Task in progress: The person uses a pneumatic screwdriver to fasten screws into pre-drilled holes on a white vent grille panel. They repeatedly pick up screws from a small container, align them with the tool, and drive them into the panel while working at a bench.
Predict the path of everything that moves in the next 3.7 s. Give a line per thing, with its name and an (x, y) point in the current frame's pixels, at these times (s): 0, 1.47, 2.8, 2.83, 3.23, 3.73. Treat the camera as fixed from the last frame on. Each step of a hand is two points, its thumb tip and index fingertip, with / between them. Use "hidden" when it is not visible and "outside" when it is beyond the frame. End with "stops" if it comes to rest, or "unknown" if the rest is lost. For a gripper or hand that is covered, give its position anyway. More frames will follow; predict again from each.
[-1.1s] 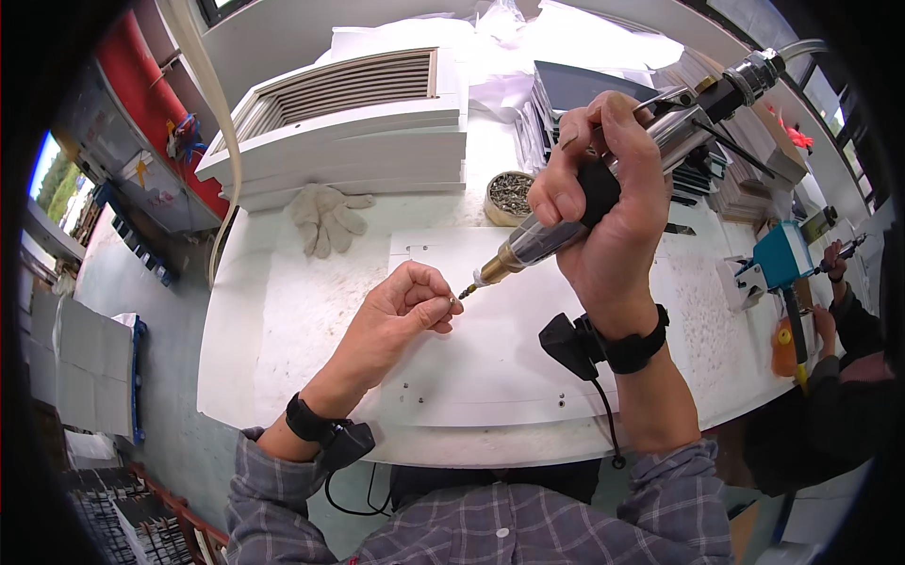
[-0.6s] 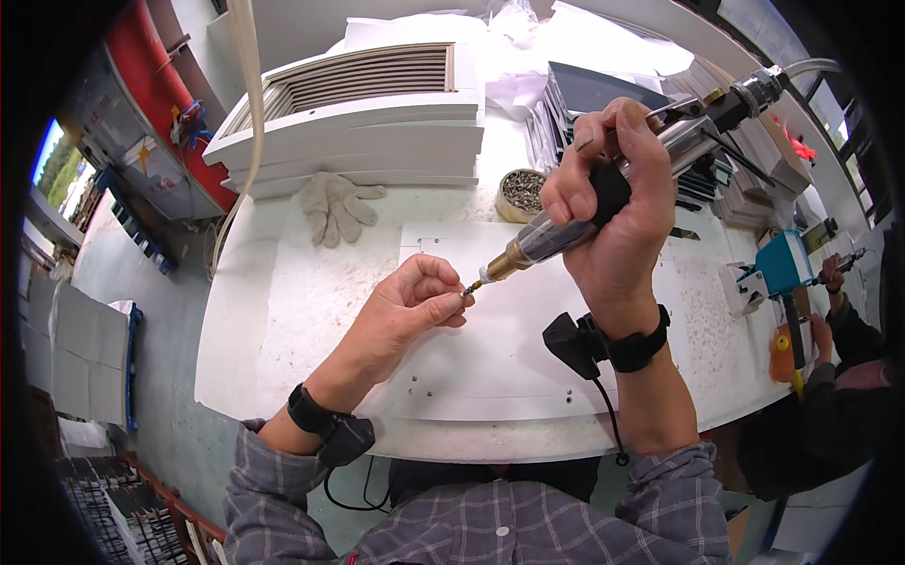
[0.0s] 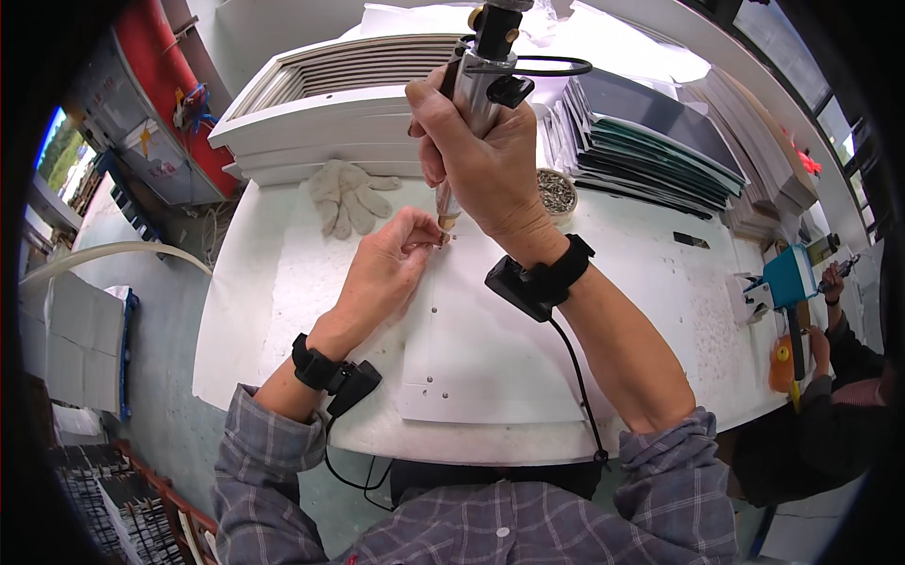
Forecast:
silver pneumatic screwdriver with air hose: (474, 106) (522, 125) (326, 330) (319, 330) (298, 331) (309, 336)
left hand: (426, 247)/(432, 232) (437, 252)/(451, 232) (310, 412)/(304, 408) (303, 414)/(297, 410) (290, 399)/(277, 399) (355, 429)/(329, 406)
right hand: (413, 95)/(415, 112) (477, 79)/(474, 117) (329, 280)/(330, 296) (325, 287)/(327, 302) (328, 386)/(326, 352) (692, 400)/(697, 377)

